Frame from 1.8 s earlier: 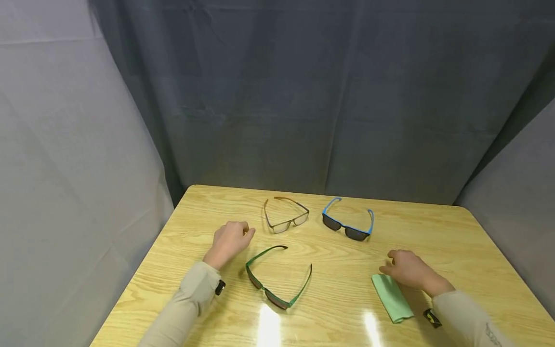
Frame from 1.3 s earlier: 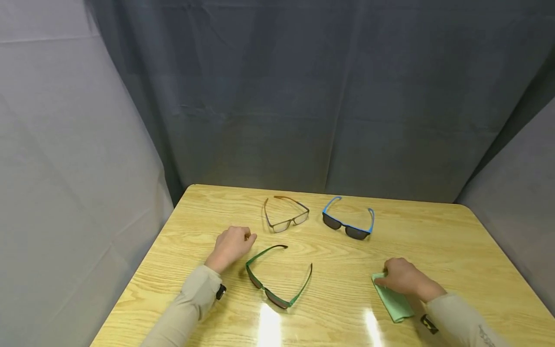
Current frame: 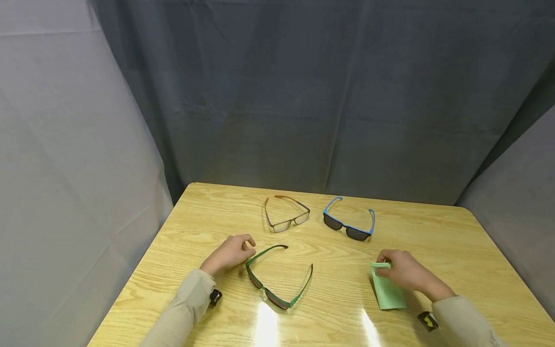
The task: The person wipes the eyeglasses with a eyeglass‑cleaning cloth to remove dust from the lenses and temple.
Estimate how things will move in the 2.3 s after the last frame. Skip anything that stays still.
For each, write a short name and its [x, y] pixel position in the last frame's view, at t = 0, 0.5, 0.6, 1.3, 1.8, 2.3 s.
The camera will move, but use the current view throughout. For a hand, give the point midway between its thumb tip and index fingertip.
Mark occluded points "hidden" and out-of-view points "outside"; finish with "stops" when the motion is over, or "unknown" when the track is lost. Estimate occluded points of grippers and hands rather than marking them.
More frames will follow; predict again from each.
green-framed sunglasses: [271, 284] [273, 286] [274, 287] [286, 278] [290, 270] [296, 263]
light green cleaning cloth: [388, 287] [385, 279] stops
left hand: [264, 247] [265, 256] [266, 258] [269, 268] [274, 263] [278, 260]

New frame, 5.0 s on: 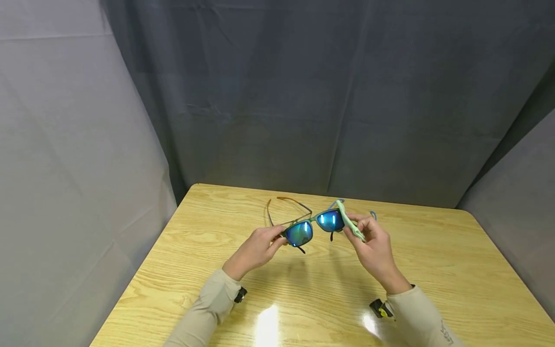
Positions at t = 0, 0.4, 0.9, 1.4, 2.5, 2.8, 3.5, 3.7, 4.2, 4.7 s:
light green cleaning cloth: [349, 222] [349, 223] [337, 229] [339, 229] [334, 231] [336, 232] [336, 228] [335, 229] [333, 229] [331, 232]
right hand: [357, 230] [350, 220] [342, 230] [343, 232] [336, 236] [338, 237] [340, 233] unknown

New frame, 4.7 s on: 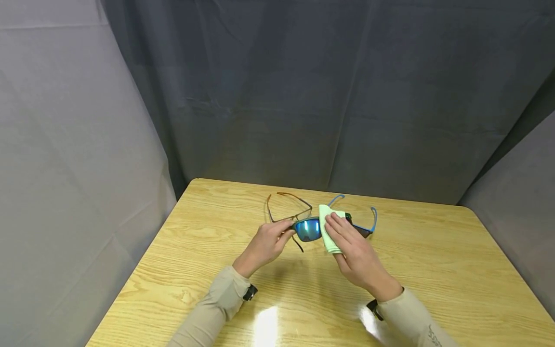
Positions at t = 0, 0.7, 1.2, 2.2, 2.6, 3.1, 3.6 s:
green-framed sunglasses: [323, 226] [325, 229] [325, 231] [326, 233] stops
light green cleaning cloth: [330, 228] [328, 232] [326, 235] [322, 238] [318, 240] stops
right hand: [333, 232] [331, 236] [328, 238] [323, 241] [319, 243] unknown

